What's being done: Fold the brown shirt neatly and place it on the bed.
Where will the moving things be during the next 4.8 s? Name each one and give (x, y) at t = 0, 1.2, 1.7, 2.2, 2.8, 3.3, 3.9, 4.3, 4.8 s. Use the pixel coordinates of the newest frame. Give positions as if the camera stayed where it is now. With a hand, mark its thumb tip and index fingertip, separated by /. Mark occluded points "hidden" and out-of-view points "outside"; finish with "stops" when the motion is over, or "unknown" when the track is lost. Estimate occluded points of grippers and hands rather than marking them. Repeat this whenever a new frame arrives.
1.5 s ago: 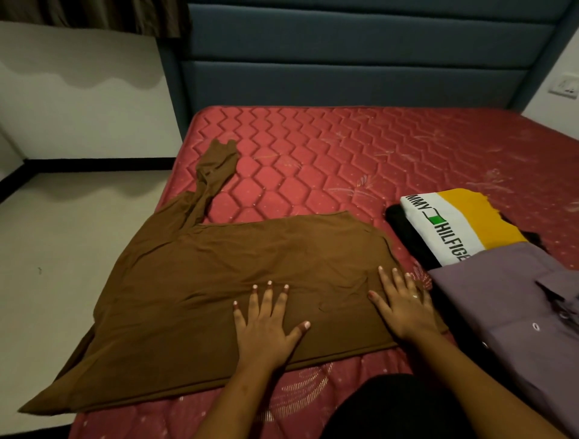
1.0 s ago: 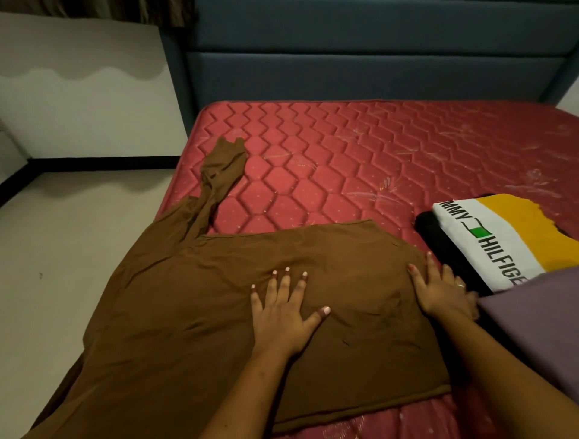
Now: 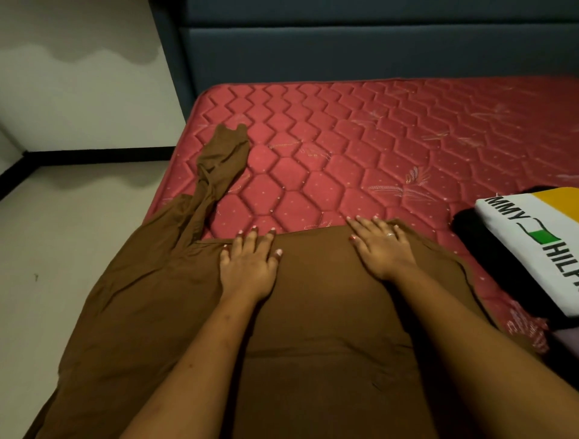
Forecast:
brown shirt: (271, 335) (250, 391) (261, 389) (271, 391) (254, 409) stops
left hand: (275, 249)/(266, 230) (218, 399)/(236, 356) (371, 394)/(373, 342) (396, 369)/(373, 316) (312, 332)/(295, 297) (323, 333)/(296, 295) (291, 325)/(268, 290) (293, 329)/(270, 294) (242, 336)/(231, 301)
right hand: (354, 236)/(348, 217) (488, 325)/(468, 290) (452, 288)/(482, 266) (467, 299)/(477, 260) (366, 318)/(370, 282) (438, 294)/(476, 270) (379, 290)/(388, 263) (457, 288)/(489, 274) (270, 337)/(275, 298)

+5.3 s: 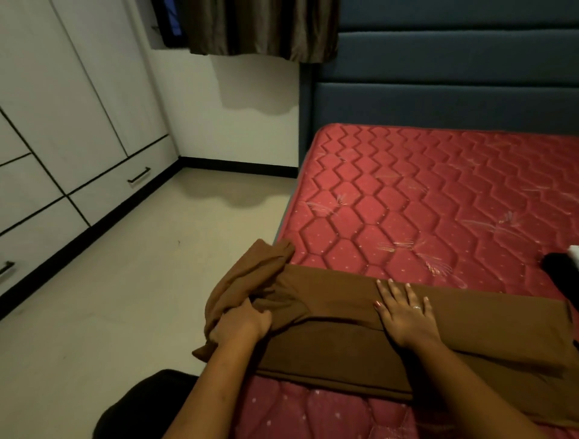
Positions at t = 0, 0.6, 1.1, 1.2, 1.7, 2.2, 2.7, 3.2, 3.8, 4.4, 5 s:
brown shirt: (366, 335) (345, 333) (342, 330) (338, 329) (364, 338) (364, 338) (364, 338) (364, 338) (362, 334) (351, 340) (373, 335)
left hand: (264, 311)/(242, 299) (248, 284)/(236, 289) (240, 253)/(246, 258) (237, 248)/(244, 251) (246, 266)/(236, 245) (345, 307)/(326, 280) (499, 332)/(472, 297) (435, 320)/(432, 291) (227, 363)/(224, 344) (191, 313)/(180, 309) (369, 336)/(382, 327)
right hand: (378, 301)/(381, 279) (269, 293)/(267, 275) (254, 270)/(249, 262) (253, 272)/(250, 256) (254, 293)/(259, 263) (414, 303)/(415, 280) (516, 305)/(536, 293) (468, 281)/(488, 259) (236, 364)/(239, 317) (250, 333)/(240, 303) (392, 288)/(391, 265)

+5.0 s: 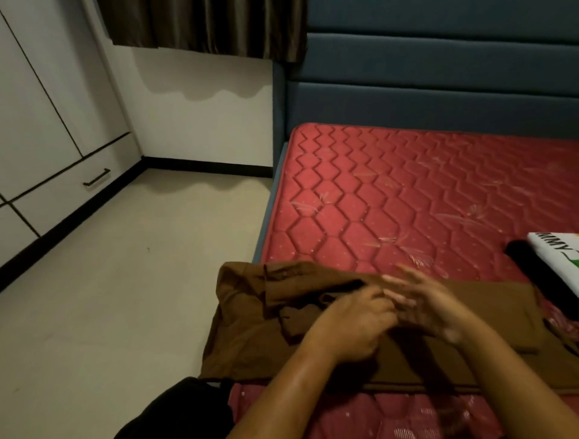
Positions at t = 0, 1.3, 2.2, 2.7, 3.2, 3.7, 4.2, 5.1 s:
brown shirt: (371, 330) (375, 333) (382, 333) (379, 332) (389, 333) stops
left hand: (375, 333)/(386, 323) (334, 357)/(341, 350) (325, 395)/(352, 354) (352, 349)/(349, 335) (386, 281)/(374, 277) (415, 291)/(409, 274) (456, 340)/(439, 293) (454, 341)/(465, 307)
right hand: (392, 284)/(389, 262) (361, 301)/(355, 286) (477, 279)/(465, 281) (522, 307)/(511, 303) (493, 287)/(495, 292) (502, 300)/(498, 290) (514, 316)/(509, 298) (526, 316)/(511, 297)

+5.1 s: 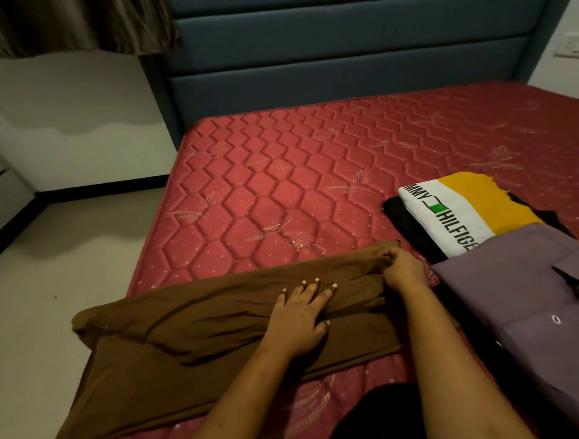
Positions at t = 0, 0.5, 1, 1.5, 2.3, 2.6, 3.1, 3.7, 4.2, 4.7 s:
brown shirt: (253, 330) (229, 344) (191, 346) (174, 352) (220, 346) (220, 346) (241, 332) (248, 332) stops
left hand: (320, 319)/(327, 281) (127, 330)/(115, 307) (93, 300)/(101, 309) (81, 311)/(78, 300) (202, 346)/(168, 301) (269, 328)/(251, 292) (298, 328)/(285, 293) (283, 337)/(299, 305) (297, 330)/(305, 311) (311, 309)/(293, 277)
right hand: (389, 271)/(379, 256) (166, 339)/(160, 307) (123, 370)/(117, 313) (140, 314)/(130, 307) (316, 278)/(322, 256) (268, 294)/(267, 270) (367, 259)/(387, 238) (378, 250)/(367, 234) (316, 251)/(313, 233) (324, 270)/(329, 249)

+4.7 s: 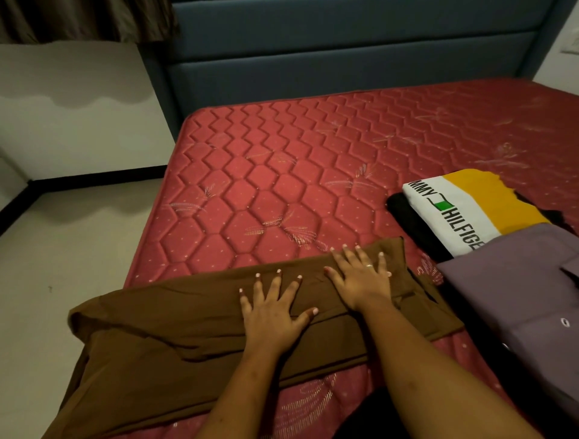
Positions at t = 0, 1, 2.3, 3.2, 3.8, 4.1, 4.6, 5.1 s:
brown shirt: (249, 330) (244, 328) (194, 344) (197, 346) (199, 343) (199, 343) (208, 337) (242, 321)
left hand: (314, 307)/(296, 274) (314, 308)/(290, 273) (225, 284)/(207, 264) (239, 290)/(228, 278) (204, 287)/(198, 267) (239, 278)/(234, 261) (193, 295)/(187, 281) (259, 316)/(250, 293)
right hand: (327, 267)/(333, 246) (369, 261)/(405, 260) (242, 295)/(243, 262) (242, 293)/(243, 265) (251, 286)/(255, 265) (253, 285)/(254, 267) (280, 303)/(301, 259) (365, 263)/(347, 222)

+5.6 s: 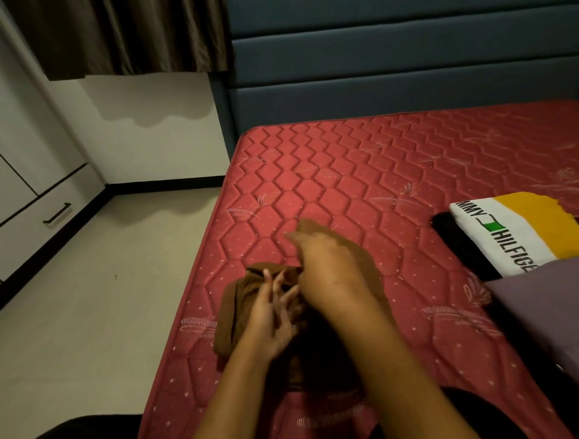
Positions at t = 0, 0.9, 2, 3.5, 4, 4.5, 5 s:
brown shirt: (303, 312) (294, 327) (296, 326) hidden (275, 314) stops
left hand: (270, 272)/(294, 272) (273, 287)/(266, 271) (291, 309)/(286, 293) unknown
right hand: (305, 267)/(283, 234) (272, 301)/(280, 247) (286, 289)/(291, 267) unknown

